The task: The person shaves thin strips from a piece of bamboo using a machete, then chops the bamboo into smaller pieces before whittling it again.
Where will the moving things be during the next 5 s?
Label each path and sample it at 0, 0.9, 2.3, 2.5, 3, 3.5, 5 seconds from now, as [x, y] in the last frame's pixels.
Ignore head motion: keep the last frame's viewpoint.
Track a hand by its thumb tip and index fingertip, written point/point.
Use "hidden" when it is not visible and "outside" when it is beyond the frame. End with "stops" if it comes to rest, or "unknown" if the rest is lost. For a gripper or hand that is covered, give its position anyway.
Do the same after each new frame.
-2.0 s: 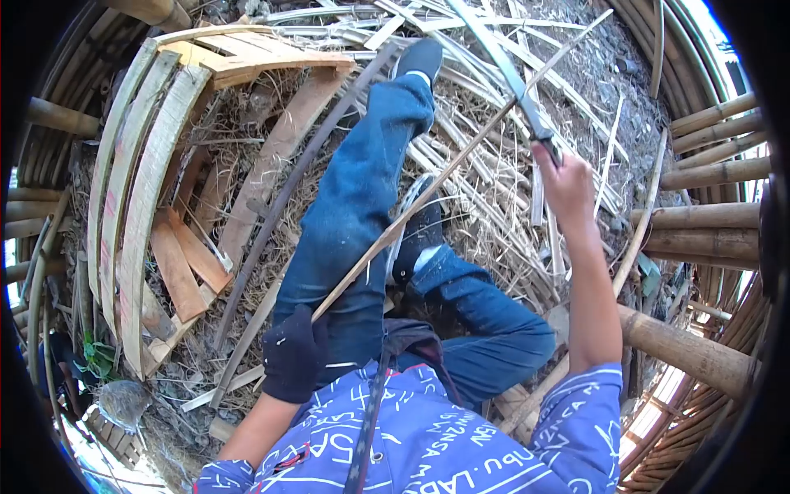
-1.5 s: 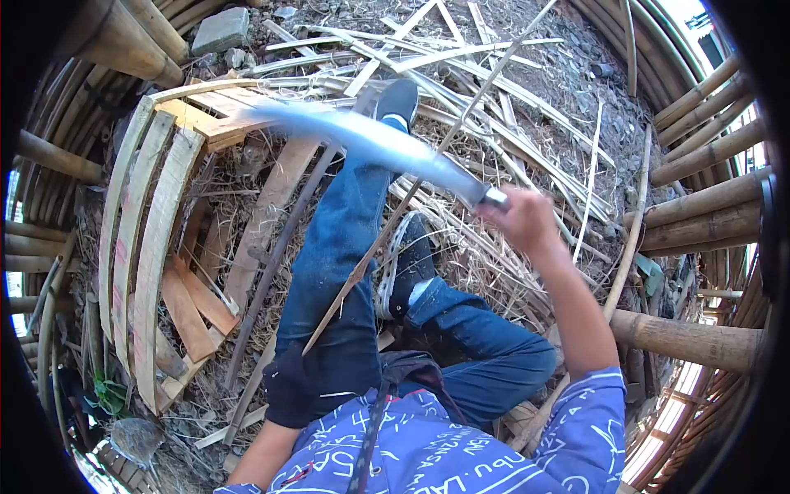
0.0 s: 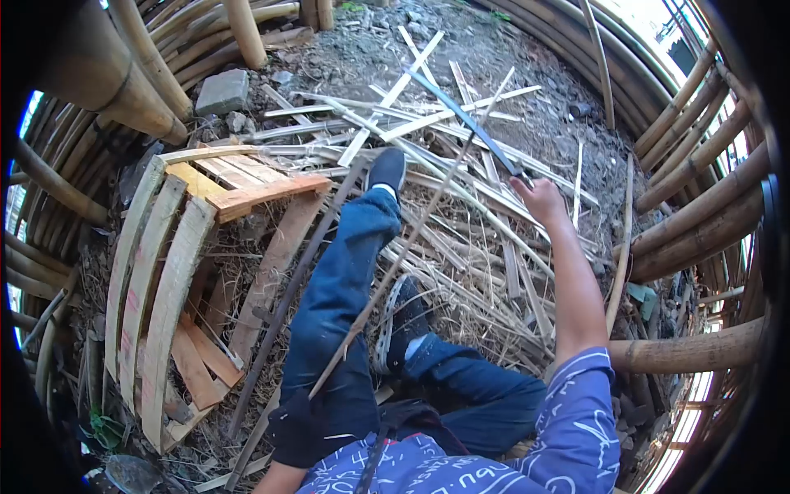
steel machete with black handle: [469, 122] [553, 144] [617, 272] [661, 275] [600, 276] [592, 289] [472, 299]
long bamboo strip: [409, 245] [402, 218] [376, 282] [396, 264] [442, 271] [451, 282] [443, 295]
left hand: [319, 399]/[309, 406] [307, 393]/[300, 399] [305, 391]/[302, 394] [303, 387]/[300, 398] [320, 365]/[299, 363] [336, 365]/[304, 360] [349, 382]/[333, 379]
right hand: [505, 182]/[528, 198] [548, 181]/[547, 214] [591, 303]/[584, 316] [627, 327]/[619, 332] [582, 314]/[581, 319] [564, 347]/[567, 343] [497, 374]/[506, 371]

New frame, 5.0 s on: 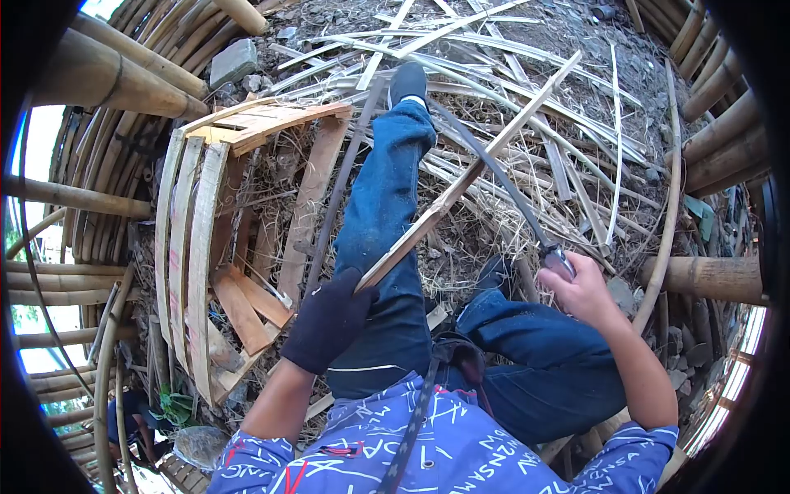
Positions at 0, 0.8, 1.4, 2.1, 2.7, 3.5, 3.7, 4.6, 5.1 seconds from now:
steel machete with black handle: [505, 185] [404, 155] [356, 197] [382, 199] [357, 197] [351, 167] [352, 178] [418, 127] [387, 141]
long bamboo strip: [467, 180] [446, 164] [448, 174] [459, 181] [433, 175] [444, 157] [446, 161] [432, 164] [403, 169]
left hand: [372, 289]/[357, 289] [363, 284]/[355, 274] [370, 282]/[359, 279] [376, 283]/[364, 284] [359, 301]/[355, 300] [385, 263]/[377, 267] [386, 266]/[378, 271] [376, 269]/[369, 275] [358, 268]/[349, 275]
right hand: [544, 275]/[555, 272] [452, 247]/[464, 267] [433, 253]/[463, 245] [460, 249]/[495, 243] [428, 263]/[464, 264] [435, 226]/[473, 220] [443, 223]/[478, 210] [459, 209]/[490, 220] [428, 218]/[461, 227]

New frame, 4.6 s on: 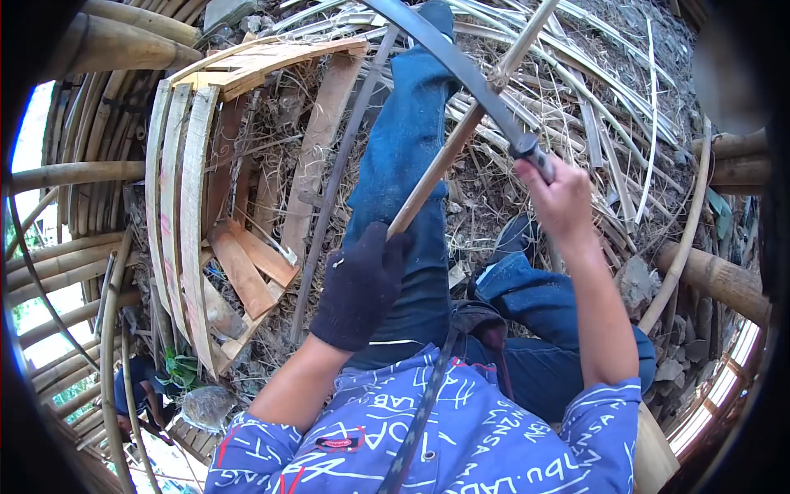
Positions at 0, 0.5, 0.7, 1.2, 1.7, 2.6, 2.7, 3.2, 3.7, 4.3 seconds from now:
steel machete with black handle: [458, 65] [418, 79] [378, 100] [423, 64] [350, 153] [451, 68] [451, 65] [366, 108] [321, 172] [356, 137]
long bamboo strip: [478, 111] [439, 114] [440, 120] [443, 106] [428, 111] [431, 102] [439, 106] [425, 97] [437, 94] [443, 113]
left hand: [402, 236]/[393, 243] [379, 232]/[368, 240] [372, 234]/[361, 240] [379, 232]/[366, 238] [368, 232]/[358, 233] [372, 229]/[360, 236] [373, 232]/[363, 238] [370, 233]/[362, 233] [370, 231]/[363, 233] [366, 240]/[360, 227]
right hand: [506, 169]/[535, 185] [467, 176]/[502, 190] [484, 158]/[521, 165] [490, 154]/[523, 165] [474, 174]/[505, 167] [463, 162]/[471, 162] [468, 169]/[474, 159] [438, 207]/[462, 207] [420, 234]/[446, 207] [458, 188]/[497, 171]

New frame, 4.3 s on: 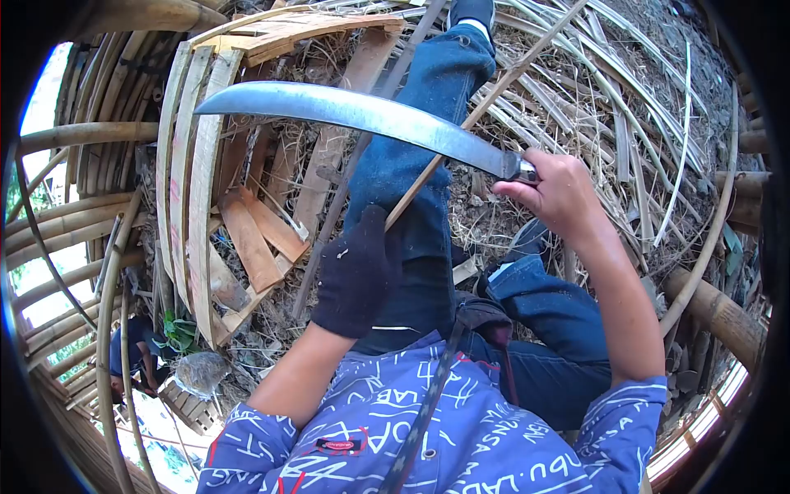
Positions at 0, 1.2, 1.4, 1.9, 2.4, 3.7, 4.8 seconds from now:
steel machete with black handle: [389, 119] [414, 107] [412, 115] [444, 95] [403, 110] [467, 60] [409, 115]
long bamboo strip: [485, 105] [480, 105] [495, 105] [480, 114] [466, 121] [486, 91] [482, 81]
left hand: [388, 229]/[383, 214] [412, 223]/[393, 225] [405, 219]/[387, 222] [395, 224]/[390, 220] [394, 218]/[382, 222] [383, 215]/[375, 213] [373, 213]/[365, 204]
right hand: [492, 187]/[532, 175] [490, 202]/[525, 201] [477, 214]/[510, 213] [486, 196]/[518, 200] [507, 181]/[536, 190] [528, 152]/[553, 161] [501, 188]/[539, 184]

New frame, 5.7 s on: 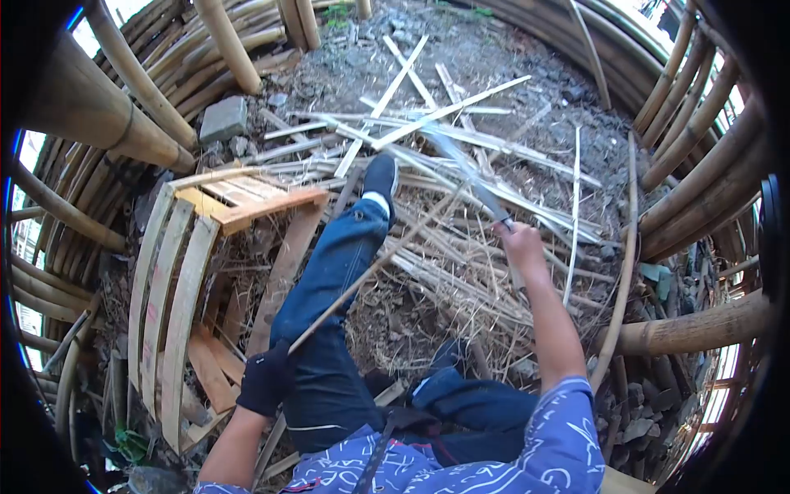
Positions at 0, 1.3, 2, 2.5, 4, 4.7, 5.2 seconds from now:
steel machete with black handle: [467, 172] [452, 204] [467, 204] [577, 226] [595, 254] [599, 264] [604, 277]
long bamboo strip: [393, 251] [432, 232] [449, 241] [450, 298] [451, 292] [408, 239] [383, 311]
left hand: [290, 354]/[291, 349] [265, 350]/[265, 346] [268, 348]/[266, 346] [259, 346]/[258, 344] [248, 357]/[238, 355] [244, 364]/[240, 363] [266, 406]/[265, 406]
right hand: [491, 230]/[503, 235] [505, 240]/[514, 242] [504, 257]/[517, 272] [576, 260]/[579, 276] [599, 277]/[606, 291] [613, 282]/[610, 309] [594, 293]/[585, 303]

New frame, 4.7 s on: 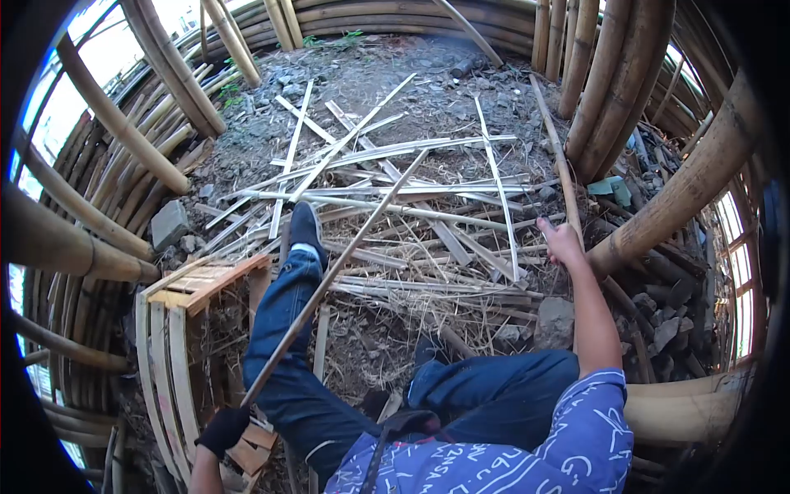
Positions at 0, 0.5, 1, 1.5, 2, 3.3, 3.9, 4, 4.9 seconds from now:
steel machete with black handle: [510, 207] [492, 217] [489, 127] [474, 167] [457, 209] [417, 269] [448, 258] [460, 257] [407, 260]
long bamboo strip: [338, 266] [314, 328] [274, 259] [294, 244] [315, 230] [372, 254] [371, 258] [369, 259] [339, 241]
left hand: [245, 416]/[243, 418] [258, 436]/[258, 436] [212, 410]/[212, 410] [202, 396]/[200, 397] [239, 361]/[231, 373] [274, 342]/[278, 339] [280, 342]/[277, 347] [280, 340]/[276, 346] [261, 313]/[244, 317]
right hand: [538, 216]/[549, 242] [488, 236]/[491, 249] [440, 184]/[438, 170] [464, 279]/[470, 221] [461, 246]/[466, 252] [471, 313]/[475, 308] [477, 294]/[486, 297] [478, 291]/[489, 297] [419, 306]/[428, 311]

